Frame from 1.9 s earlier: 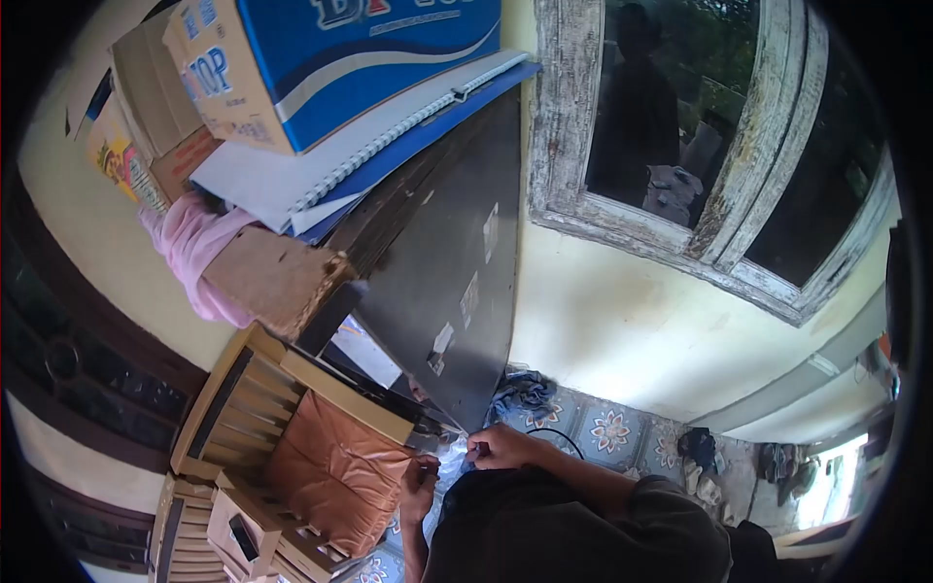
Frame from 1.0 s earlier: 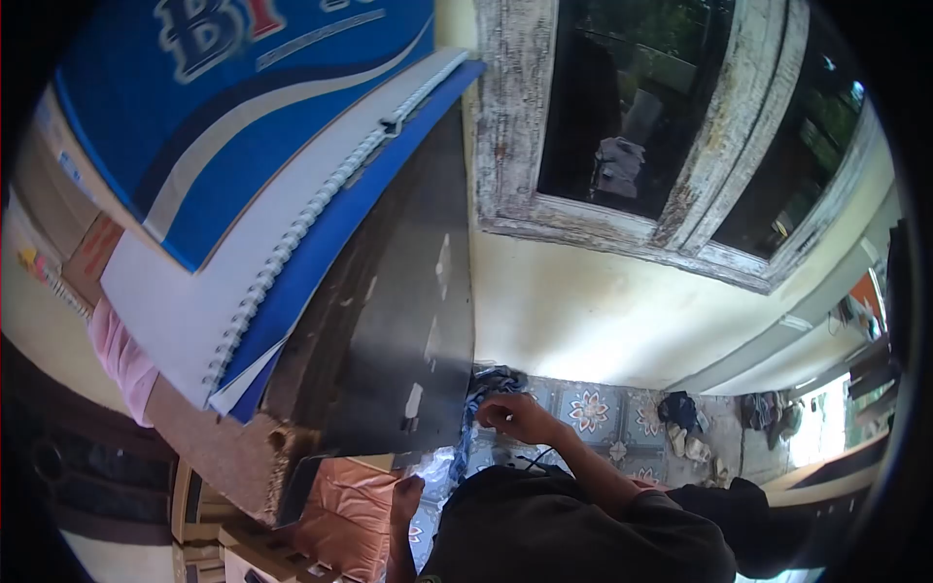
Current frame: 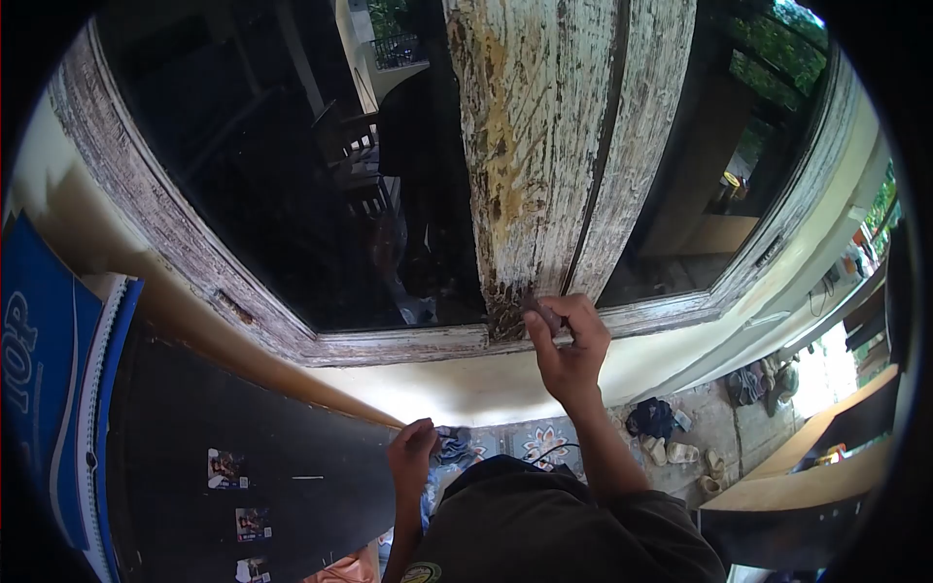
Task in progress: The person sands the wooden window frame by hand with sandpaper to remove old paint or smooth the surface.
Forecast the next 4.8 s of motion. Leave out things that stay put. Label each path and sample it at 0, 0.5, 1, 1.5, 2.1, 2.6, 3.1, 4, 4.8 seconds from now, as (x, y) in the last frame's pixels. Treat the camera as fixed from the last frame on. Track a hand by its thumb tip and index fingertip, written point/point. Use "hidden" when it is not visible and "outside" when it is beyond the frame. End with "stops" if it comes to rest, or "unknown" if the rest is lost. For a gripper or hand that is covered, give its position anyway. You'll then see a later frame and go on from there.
small folded brown sandpaper piece: (542, 313) (537, 273) (522, 242) (519, 170) (553, 188) (557, 171) (558, 171) (555, 106) outside
sandpaper piece with blue-marked backing: hidden hidden (363, 401) (360, 413) (378, 399) (405, 397) (425, 379) (408, 382) (378, 393)
left hand: (433, 434)/(426, 422) (400, 414)/(397, 398) (383, 412)/(372, 386) (358, 415)/(348, 399) (369, 393)/(368, 379) (397, 399)/(389, 390) (416, 379)/(403, 371) (401, 382)/(399, 372) (370, 390)/(372, 385)
right hand: (531, 315)/(538, 305) (522, 279)/(532, 282) (510, 251)/(511, 234) (501, 194)/(500, 175) (532, 203)/(533, 196) (533, 203)/(535, 193) (543, 196)/(543, 183) (539, 147)/(533, 122) outside

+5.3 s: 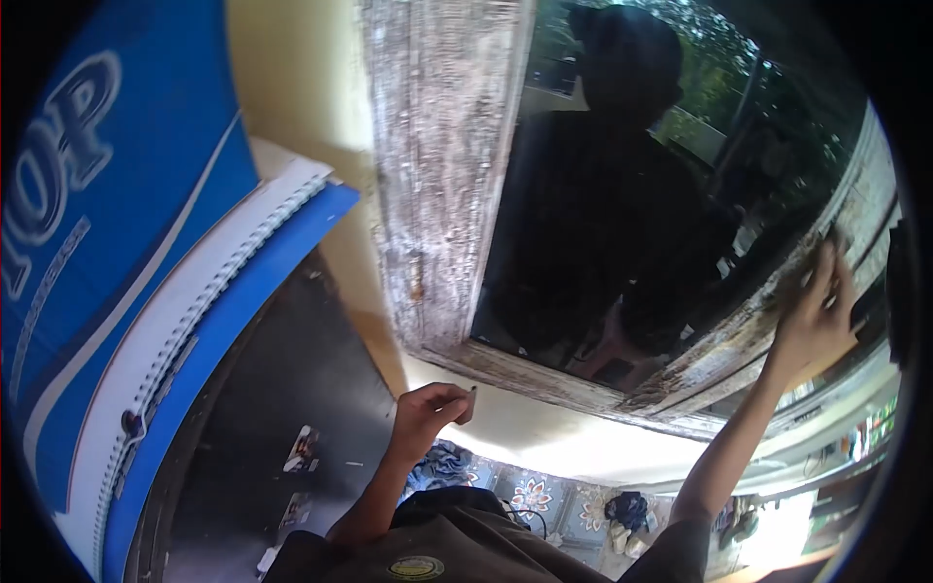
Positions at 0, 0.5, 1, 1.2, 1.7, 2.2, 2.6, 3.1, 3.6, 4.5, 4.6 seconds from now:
small folded brown sandpaper piece: (835, 238) (569, 426) (576, 429) (584, 420) (560, 411) (509, 394) (482, 393) (506, 375) (519, 375) stops
sandpaper piece with blue-marked backing: (469, 401) (444, 296) (432, 193) (453, 239) (461, 115) (418, 184) (415, 160) (442, 161) (442, 35) (463, 96) (464, 104)
left hand: (462, 403)/(464, 395) (445, 324)/(441, 302) (528, 247)/(445, 201) (540, 269)/(452, 220) (573, 212)/(471, 128) (536, 225)/(420, 166) (507, 224)/(420, 154) (523, 232)/(456, 152) (525, 151)/(456, 56) (547, 161)/(456, 69) (546, 176)/(469, 82)
right hand: (822, 258)/(831, 247) (564, 438)/(561, 429) (574, 445)/(574, 438) (585, 437)/(586, 426) (568, 427)/(566, 414) (516, 412)/(512, 398) (479, 412)/(479, 401) (505, 397)/(507, 383) (514, 395)/(518, 379) (531, 394)/(531, 380) (526, 398)/(528, 385)

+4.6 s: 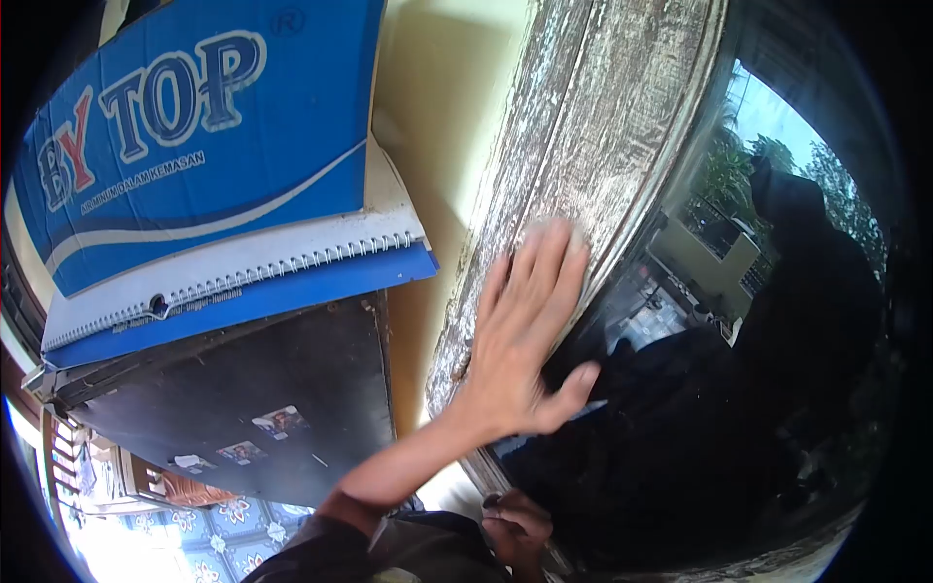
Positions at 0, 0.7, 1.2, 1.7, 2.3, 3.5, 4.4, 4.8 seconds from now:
small folded brown sandpaper piece: (491, 504) (470, 500) (480, 490) (487, 481) (457, 502) (475, 494) (466, 494) (457, 496)
sandpaper piece with blue-marked backing: (564, 240) (620, 211) (584, 75) (500, 224) (503, 220) (537, 311) (610, 213) (665, 107)
left hand: (604, 351)/(582, 220) (640, 332)/(635, 190) (618, 209)/(584, 74) (550, 305)/(516, 187) (531, 335)/(498, 232) (553, 356)/(524, 291) (680, 289)/(632, 132) (720, 233)/(665, 73)
right hand: (480, 520)/(489, 511) (460, 516)/(467, 507) (469, 501)/(477, 493) (468, 494)/(477, 491) (443, 511)/(451, 506) (468, 512)/(473, 499) (464, 508)/(466, 498) (454, 513)/(458, 503)

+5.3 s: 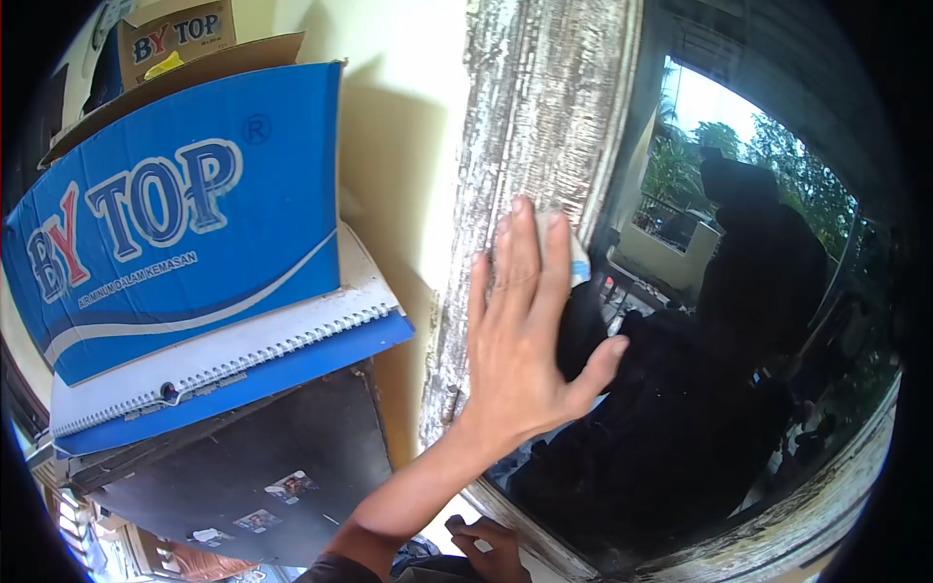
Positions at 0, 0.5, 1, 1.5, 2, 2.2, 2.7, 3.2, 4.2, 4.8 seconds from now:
small folded brown sandpaper piece: (455, 525) (446, 524) (471, 519) (514, 526) (540, 549) (556, 545) (522, 167) (562, 28) (517, 30) (475, 184)
sandpaper piece with blue-marked backing: (555, 245) (530, 217) (540, 200) (536, 148) (557, 208) (541, 259) (501, 169) (527, 246) (518, 359) (476, 351)
left hand: (625, 310)/(556, 187) (598, 300)/(524, 185) (562, 292)/(531, 192) (566, 247)/(533, 148) (599, 294)/(552, 191) (584, 320)/(538, 220) (567, 264)/(496, 168) (562, 316)/(507, 220) (517, 379)/(519, 339) (475, 355)/(486, 346)
right hand: (460, 536)/(458, 528) (442, 536)/(444, 525) (463, 533)/(466, 525) (502, 542)/(508, 533) (528, 567)/(537, 560) (547, 556)/(556, 556) (561, 208)/(535, 177) (596, 77)/(561, 56) (527, 87)/(504, 85) (502, 192)/(490, 175)

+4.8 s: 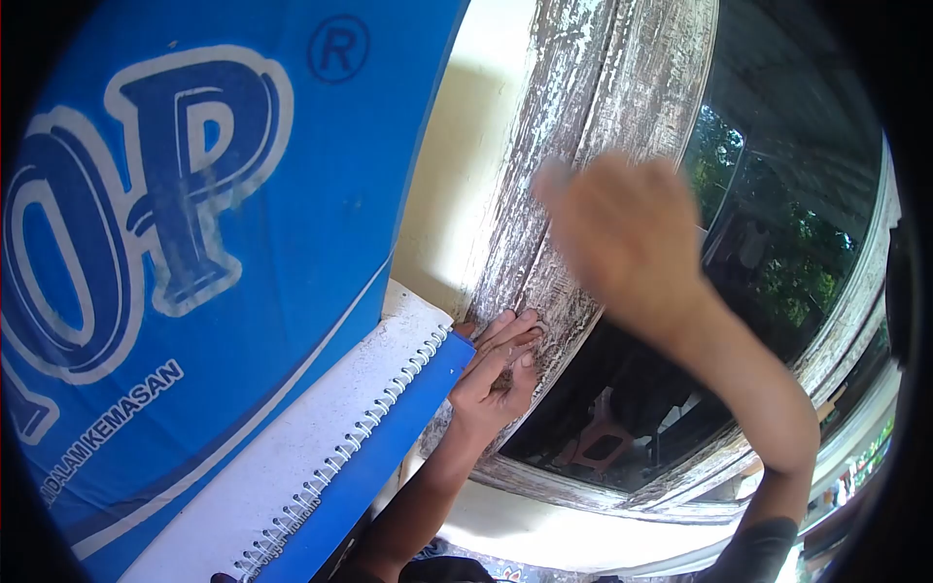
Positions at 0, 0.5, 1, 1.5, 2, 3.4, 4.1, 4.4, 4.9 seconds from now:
small folded brown sandpaper piece: (551, 175) (546, 129) (537, 76) (557, 31) (539, 73) (585, 278) (540, 361) (527, 346) (512, 356)
sandpaper piece with blue-marked backing: (522, 344) (520, 349) (518, 350) (517, 348) (506, 355) (492, 392) (482, 395) stops
left hand: (523, 348)/(530, 336) (526, 352)/(530, 346) (524, 353)/(532, 348) (521, 356)/(533, 346) (514, 358)/(521, 346) (502, 392)/(498, 387) (482, 396)/(485, 390) stops
right hand: (585, 186)/(578, 167) (556, 169)/(548, 151) (563, 105)/(550, 99) (570, 54)/(559, 41) (561, 71)/(557, 63) (638, 269)/(618, 254) (567, 371)/(552, 355) (552, 369)/(541, 348) (537, 355)/(527, 337)

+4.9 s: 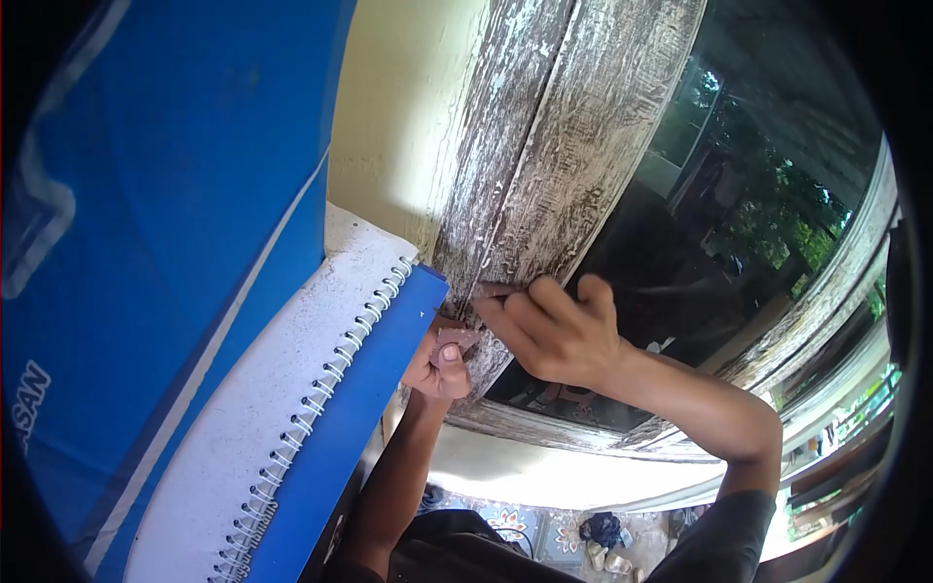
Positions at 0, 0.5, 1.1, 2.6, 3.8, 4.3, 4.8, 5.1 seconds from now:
small folded brown sandpaper piece: (493, 290) (542, 151) (505, 235) (586, 156) outside hidden hidden hidden
sandpaper piece with blue-marked backing: (456, 343) (454, 332) (480, 330) (464, 348) stops
left hand: (457, 345)/(462, 337) (439, 338)/(446, 326) (492, 321)/(479, 335) (477, 331)/(467, 340) (479, 331)/(465, 348) (483, 329)/(470, 330) unknown
right hand: (522, 288)/(509, 267) (557, 204)/(538, 187) (565, 211)/(554, 202) (614, 155)/(595, 137) outside outside unknown

